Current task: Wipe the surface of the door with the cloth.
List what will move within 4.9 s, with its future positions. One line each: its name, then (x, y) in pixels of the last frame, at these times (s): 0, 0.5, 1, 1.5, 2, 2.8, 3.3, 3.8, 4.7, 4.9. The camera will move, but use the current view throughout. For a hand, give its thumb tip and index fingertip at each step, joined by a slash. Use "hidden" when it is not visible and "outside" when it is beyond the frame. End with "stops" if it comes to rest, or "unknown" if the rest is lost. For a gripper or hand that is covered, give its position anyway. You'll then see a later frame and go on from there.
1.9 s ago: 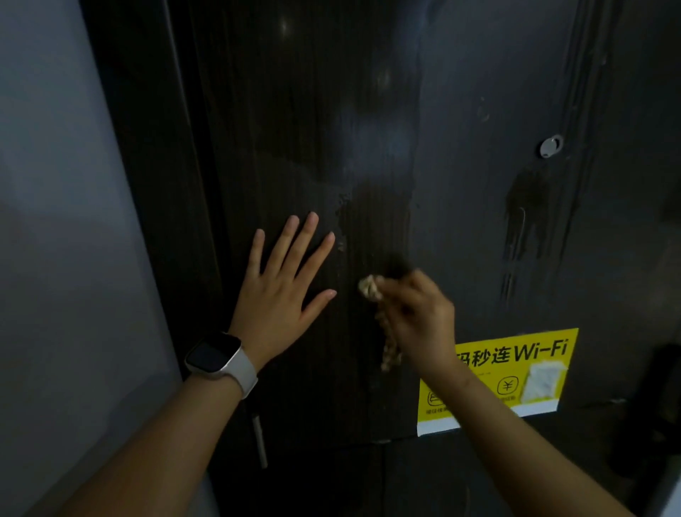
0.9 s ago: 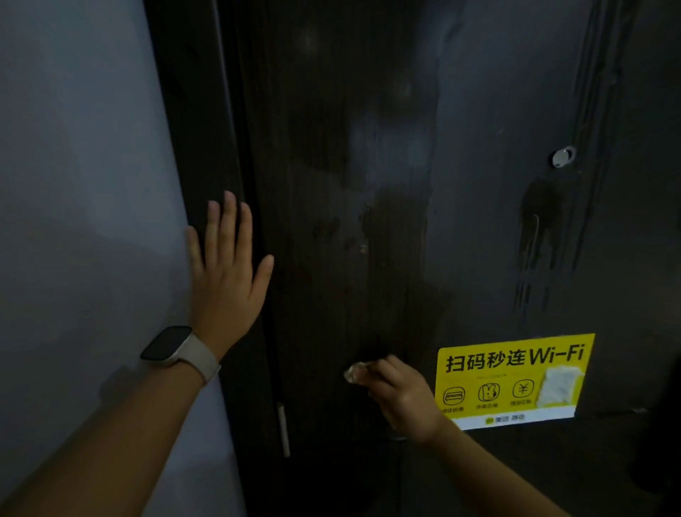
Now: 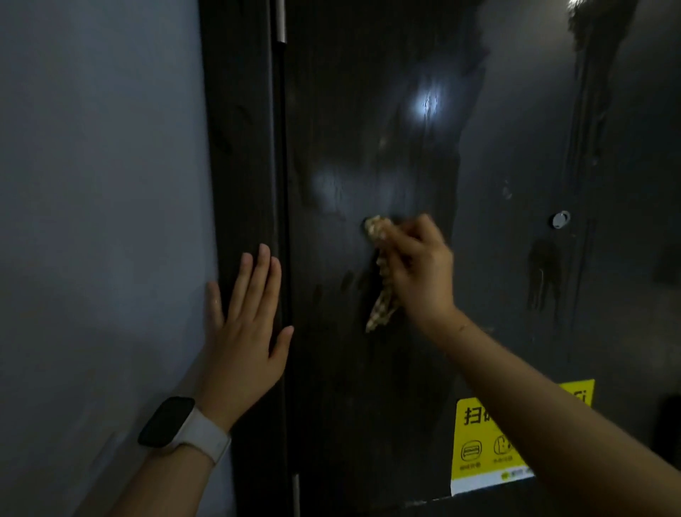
beige checkered cloth: (381, 269) (354, 231) (324, 238) (305, 416) (360, 382) (315, 506) (416, 511) (434, 515) (439, 446) (438, 452)
left hand: (292, 325)/(273, 262) (281, 320)/(274, 259) (278, 324)/(260, 255) (280, 322)/(261, 257) (299, 408)/(260, 359) (289, 452)/(251, 409) (334, 471)/(286, 417) (330, 470)/(289, 415) (363, 460)/(332, 402) (359, 458)/(327, 398)
right hand: (384, 240)/(380, 234) (358, 194)/(352, 187) (310, 203)/(310, 201) (305, 415)/(295, 406) (369, 365)/(360, 352) (322, 500)/(318, 474) (427, 501)/(427, 498) (444, 505)/(445, 506) (451, 422)/(452, 421) (450, 436)/(449, 430)

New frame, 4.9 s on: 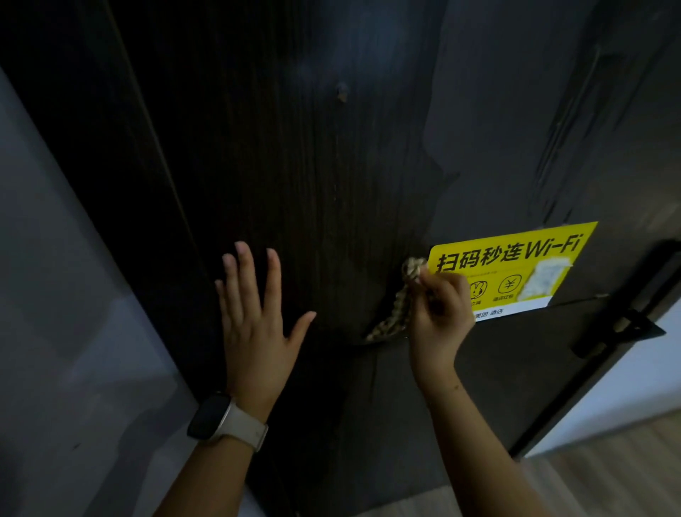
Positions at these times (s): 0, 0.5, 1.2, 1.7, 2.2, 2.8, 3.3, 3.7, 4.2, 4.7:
beige checkered cloth: (402, 298) (386, 295) (319, 340) (451, 290) (571, 233) (571, 215) (574, 199) (503, 228) (555, 136) (587, 81)
left hand: (311, 307)/(263, 244) (289, 316)/(264, 253) (287, 324)/(268, 256) (382, 309)/(359, 240) (466, 249)/(407, 190) (463, 250)/(401, 193) (456, 252)/(403, 193) stops
right hand: (417, 284)/(418, 277) (394, 284)/(393, 270) (333, 347)/(317, 327) (462, 271)/(463, 247) (590, 218)/(591, 210) (589, 201)/(594, 181) (595, 178)/(600, 155) (517, 198)/(516, 182) (586, 89)/(586, 71) (639, 14)/outside

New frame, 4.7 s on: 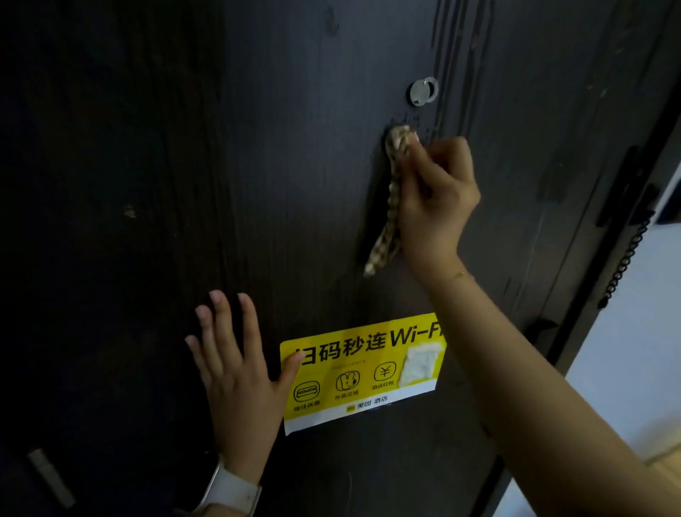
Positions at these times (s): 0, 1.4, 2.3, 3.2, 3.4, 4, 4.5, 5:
beige checkered cloth: (392, 197) (462, 200) (431, 156) (424, 169) (447, 154) (441, 116) (481, 79) outside
left hand: (302, 350)/(238, 295) (359, 242)/(327, 164) (357, 243)/(330, 164) (355, 247)/(329, 168) (356, 215)/(340, 140) (369, 21)/outside (368, 23)/outside (366, 27)/outside
right hand: (414, 151)/(411, 140) (475, 195)/(485, 163) (452, 118)/(451, 89) (440, 124)/(438, 99) (467, 98)/(467, 75) (449, 49)/(440, 21) (498, 6)/outside outside

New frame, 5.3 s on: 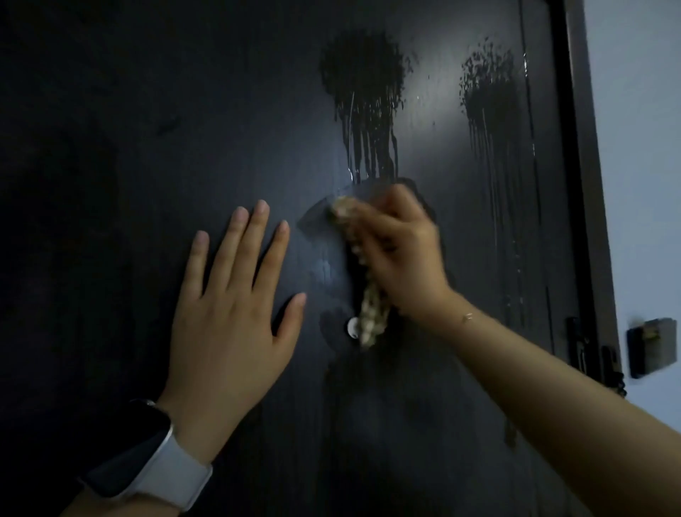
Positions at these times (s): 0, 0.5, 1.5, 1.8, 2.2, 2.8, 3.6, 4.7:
beige checkered cloth: (366, 273) (395, 228) (361, 187) (360, 174) (366, 173) (297, 275) (231, 406) (313, 354)
left hand: (295, 293)/(272, 223) (296, 294)/(271, 225) (260, 126)/(245, 68) (260, 126)/(242, 68) (257, 126)/(241, 68) (237, 166)/(243, 118) (151, 266)/(161, 209) (158, 269)/(161, 210)
right hand: (358, 220)/(349, 206) (393, 178)/(386, 168) (349, 128)/(345, 132) (351, 116)/(348, 113) (357, 116)/(352, 108) (285, 221)/(271, 210) (229, 378)/(206, 356) (315, 344)/(314, 323)

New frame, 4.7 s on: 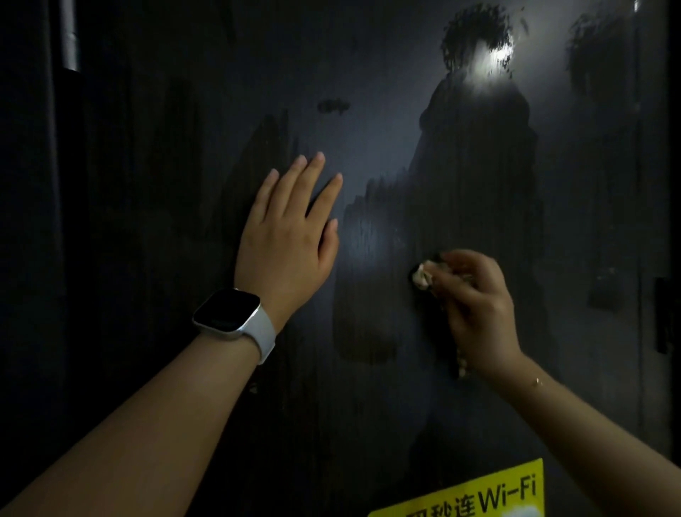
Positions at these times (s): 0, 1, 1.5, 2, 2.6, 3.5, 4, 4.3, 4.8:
beige checkered cloth: (432, 288) (362, 474) (334, 386) (401, 335) (425, 206) (433, 118) (468, 65) (458, 76) (399, 15)
left hand: (329, 215)/(329, 171) (329, 215)/(328, 168) (329, 214)/(330, 169) (328, 213)/(327, 167) (325, 212)/(317, 167) (332, 183)/(318, 160) (364, 8)/outside (359, 6)/outside (360, 12)/outside
right hand: (436, 279)/(430, 264) (373, 470)/(356, 456) (349, 383)/(330, 366) (385, 296)/(365, 293) (414, 155)/(410, 155) (443, 53)/(437, 58) (494, 11)/(486, 14) (461, 6)/(451, 11) outside

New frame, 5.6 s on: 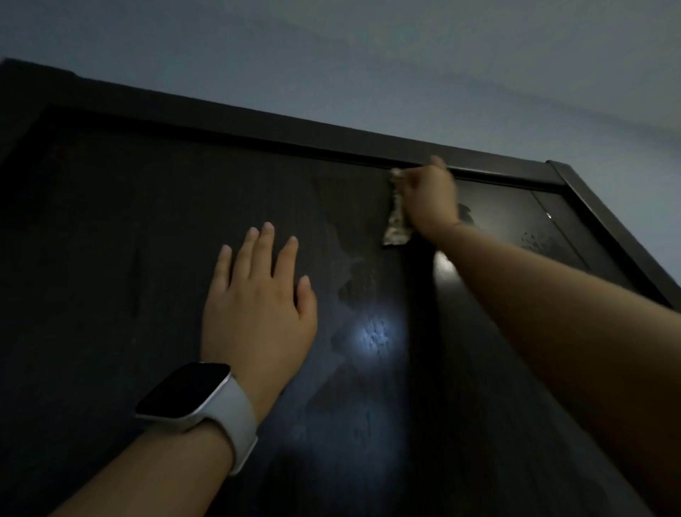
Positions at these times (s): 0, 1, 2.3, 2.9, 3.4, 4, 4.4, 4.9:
beige checkered cloth: (397, 211) (329, 289) outside outside (648, 368) (575, 301) (562, 311) (564, 308)
left hand: (302, 278)/(284, 242) (281, 276)/(272, 240) (175, 515)/(185, 422) (533, 433)/(495, 360) (547, 340)/(524, 299) (536, 331)/(505, 295) stops
right hand: (403, 175)/(405, 186) (310, 249)/(304, 250) outside (667, 424)/(640, 405) (628, 317)/(613, 306) (575, 281)/(565, 271) (553, 278)/(542, 275) (562, 275)/(550, 276)

